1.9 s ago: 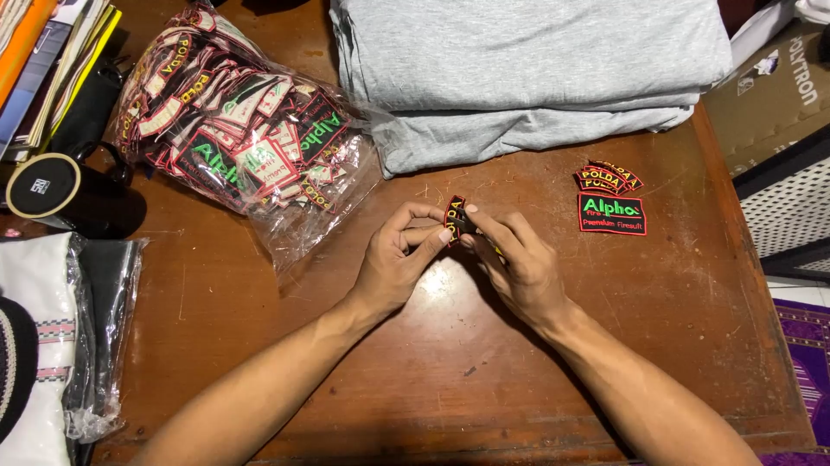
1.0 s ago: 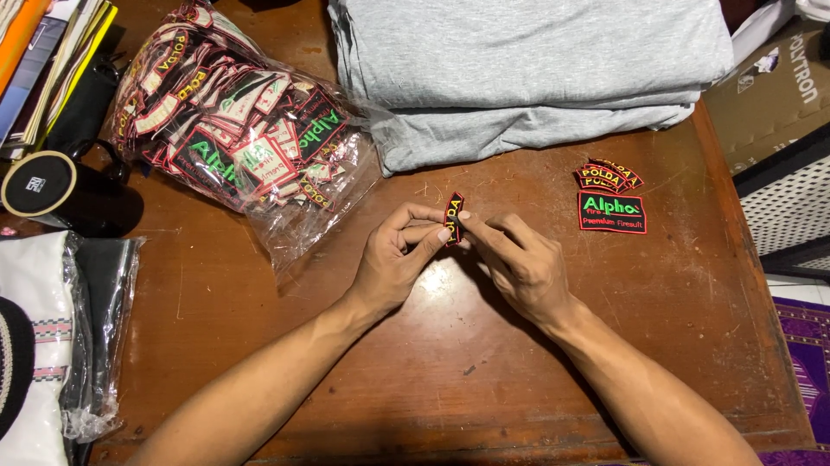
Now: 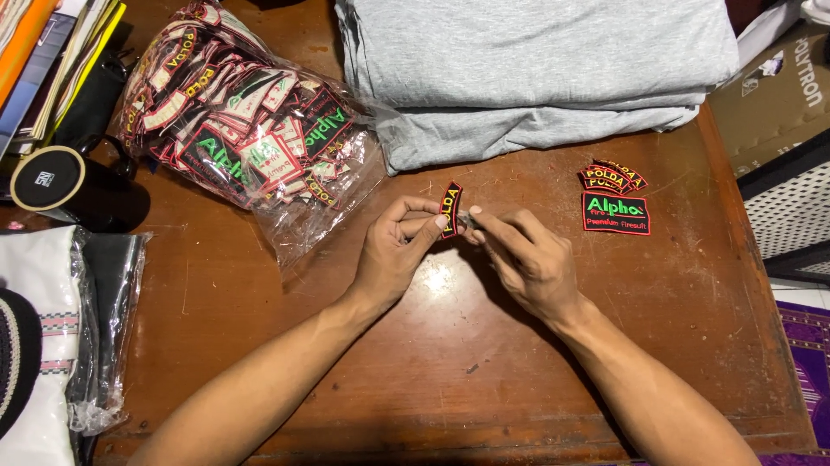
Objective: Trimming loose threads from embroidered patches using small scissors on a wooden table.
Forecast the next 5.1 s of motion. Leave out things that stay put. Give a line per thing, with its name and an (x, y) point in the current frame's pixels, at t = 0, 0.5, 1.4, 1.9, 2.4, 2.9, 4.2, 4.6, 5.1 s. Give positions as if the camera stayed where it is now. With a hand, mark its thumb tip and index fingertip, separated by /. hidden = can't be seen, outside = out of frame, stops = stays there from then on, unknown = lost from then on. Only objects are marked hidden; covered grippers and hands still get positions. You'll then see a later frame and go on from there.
curved black POLDA patch with red border: (450, 212) (457, 214) (459, 215) (460, 216) (459, 216) (459, 215) (458, 232) (457, 229) (448, 237)
small yellow-handled thread snips: (488, 233) (489, 233) (485, 235) (483, 236) (486, 236) (487, 235) (491, 238) (509, 226) (500, 236)
left hand: (445, 221)/(445, 208) (453, 228)/(453, 210) (457, 230)/(460, 215) (458, 231)/(462, 215) (457, 232)/(460, 216) (454, 231)/(456, 214) (450, 226)/(461, 216) (447, 222)/(457, 213) (451, 227)/(450, 210)
right hand: (478, 233)/(473, 217) (480, 234)/(468, 216) (478, 235)/(465, 219) (475, 234)/(466, 221) (475, 234)/(466, 224) (476, 232)/(466, 218) (470, 241)/(477, 219) (479, 228)/(483, 239) (470, 243)/(471, 246)

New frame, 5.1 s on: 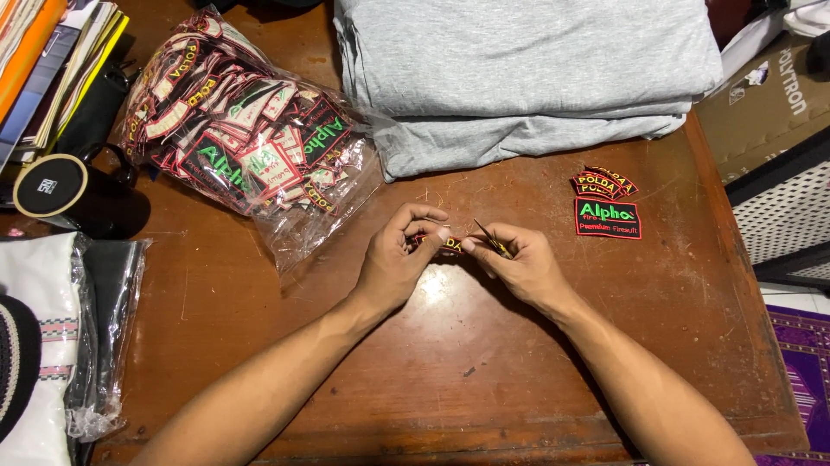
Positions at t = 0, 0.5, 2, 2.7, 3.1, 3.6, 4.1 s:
curved black POLDA patch with red border: (444, 242) (449, 236) (446, 219) stops
small yellow-handled thread snips: (494, 241) (501, 232) (485, 238) (480, 238) (483, 239) (502, 222) (478, 236)
left hand: (446, 231)/(445, 215) (443, 252)/(453, 215) (430, 220)/(431, 212) stops
right hand: (465, 248)/(466, 250) (473, 234)/(475, 241) (467, 237)/(465, 214) (470, 239)/(463, 220) (467, 243)/(463, 218) (494, 220)/(489, 197) (464, 242)/(463, 217)

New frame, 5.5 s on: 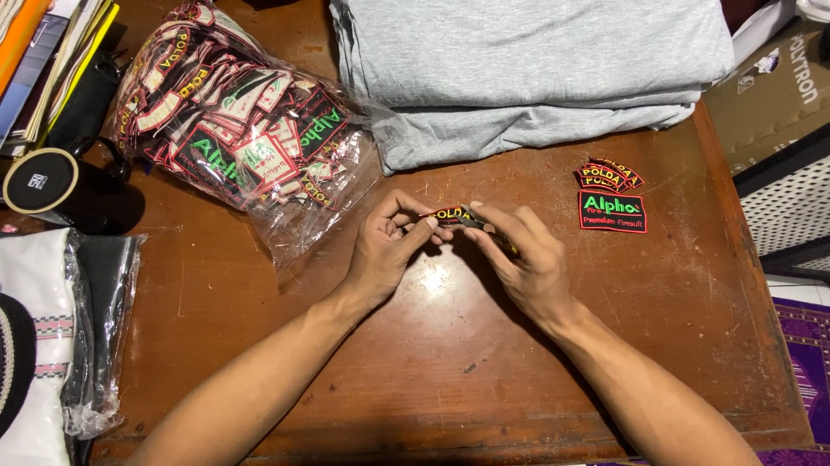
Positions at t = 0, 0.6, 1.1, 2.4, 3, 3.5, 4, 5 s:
curved black POLDA patch with red border: (449, 215) (448, 215) (447, 217) (454, 218) (458, 234) (460, 227) (458, 222) (450, 229)
small yellow-handled thread snips: (488, 229) (485, 229) (481, 234) (510, 234) (500, 240) (503, 236) (509, 228) (501, 234)
left hand: (436, 221)/(434, 212) (442, 221)/(445, 206) (440, 218)/(450, 211) (447, 226)/(450, 212) (458, 244)/(471, 233) (453, 236)/(464, 223) (451, 229)/(456, 218) (445, 230)/(452, 234)
right hand: (470, 230)/(471, 204) (469, 234)/(469, 208) (473, 233)/(458, 216) (470, 237)/(480, 228) (472, 237)/(471, 230) (480, 242)/(484, 227) (483, 224)/(480, 212) (489, 236)/(484, 205)

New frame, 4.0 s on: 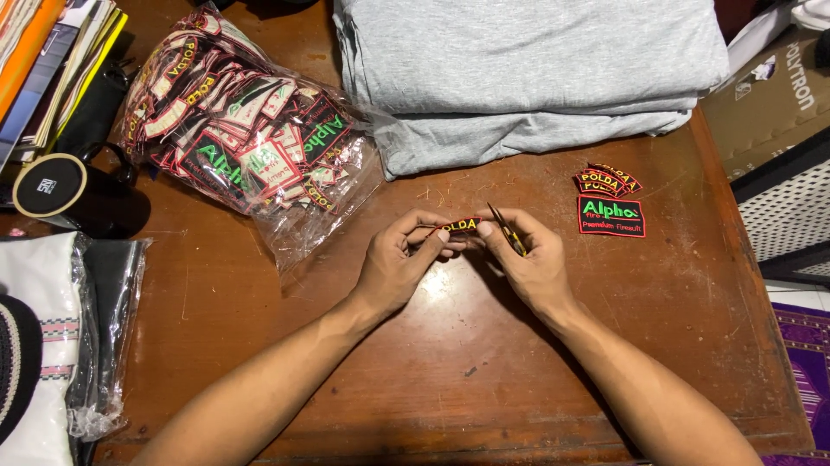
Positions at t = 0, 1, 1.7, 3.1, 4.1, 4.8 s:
curved black POLDA patch with red border: (458, 227) (451, 233) (451, 237) (452, 243) (453, 239) (448, 232)
small yellow-handled thread snips: (508, 232) (500, 238) (491, 232) (489, 236) (505, 227) (504, 221)
left hand: (451, 233)/(456, 223) (445, 234)/(452, 238) (445, 241)/(449, 245) (449, 244)/(457, 245) (448, 239)/(455, 239) (438, 235)/(453, 232)
right hand: (483, 229)/(480, 216) (489, 239)/(483, 209) (482, 251)/(473, 229) (481, 252)/(468, 235) (491, 220)/(481, 209) (493, 227)/(491, 198)

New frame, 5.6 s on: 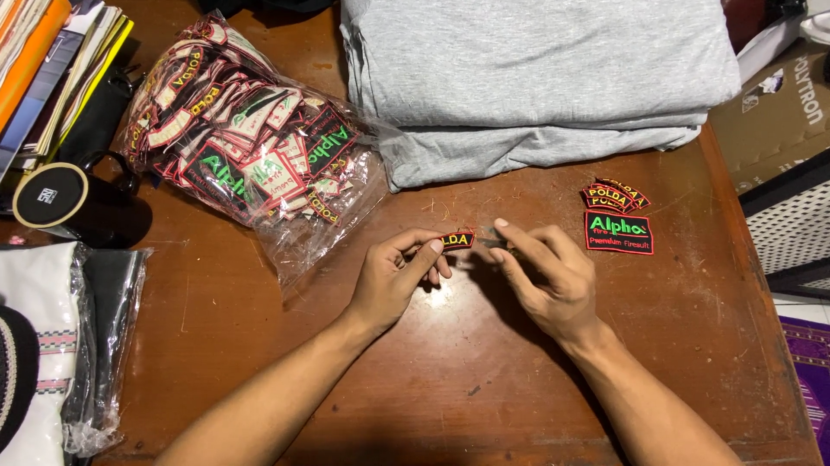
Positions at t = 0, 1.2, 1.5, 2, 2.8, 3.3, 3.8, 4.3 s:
curved black POLDA patch with red border: (450, 239) (458, 250) (455, 248) (456, 253) (458, 258) stops
small yellow-handled thread snips: (506, 245) (495, 253) (491, 253) (496, 252) (494, 256) (495, 256) (515, 239) (510, 255)
left hand: (440, 244)/(452, 239) (450, 253)/(463, 248) (448, 251)/(460, 246) (447, 254)/(462, 253) stops
right hand: (499, 251)/(498, 228) (487, 259)/(483, 239) (489, 258)/(481, 240) (485, 263)/(477, 245) (484, 269)/(474, 247) (485, 270)/(476, 249) (511, 237)/(502, 219) (487, 255)/(487, 250)

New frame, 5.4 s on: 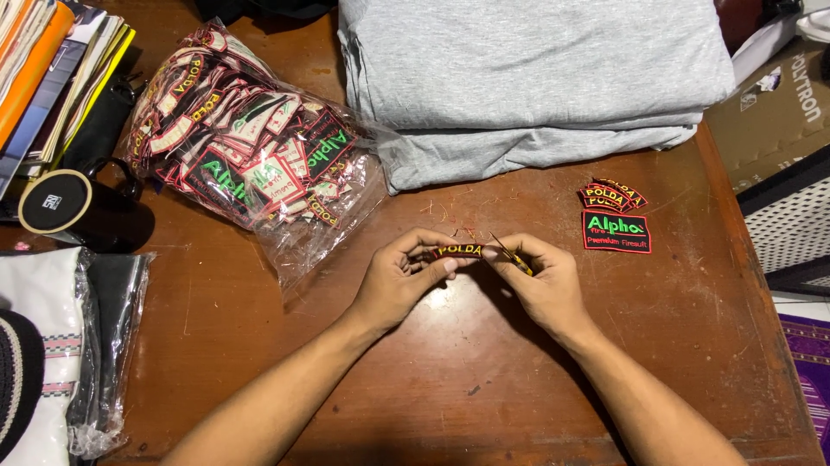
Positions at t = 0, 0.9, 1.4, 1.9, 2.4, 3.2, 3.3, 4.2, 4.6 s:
curved black POLDA patch with red border: (459, 250) (458, 251) (453, 245) (453, 250) (455, 251) (459, 249) (458, 249) (466, 260) (470, 274)
small yellow-handled thread snips: (514, 258) (509, 259) (491, 252) (496, 254) (495, 256) (501, 250) (517, 245) (509, 259) (508, 256)
left hand: (459, 261)/(459, 239) (445, 247)/(451, 246) (439, 243)/(444, 244) (443, 248)/(449, 253) (443, 248)/(453, 252) (443, 247)/(453, 251) (442, 246)/(452, 250) (447, 249)/(462, 255) (466, 274)/(471, 268)
right hand: (489, 259)/(487, 254) (485, 264)/(482, 254) (480, 266)/(474, 239) (486, 276)/(470, 244) (486, 281)/(469, 249) (487, 252)/(478, 235) (500, 239)/(489, 224) (485, 264)/(486, 258) (485, 264)/(486, 255)

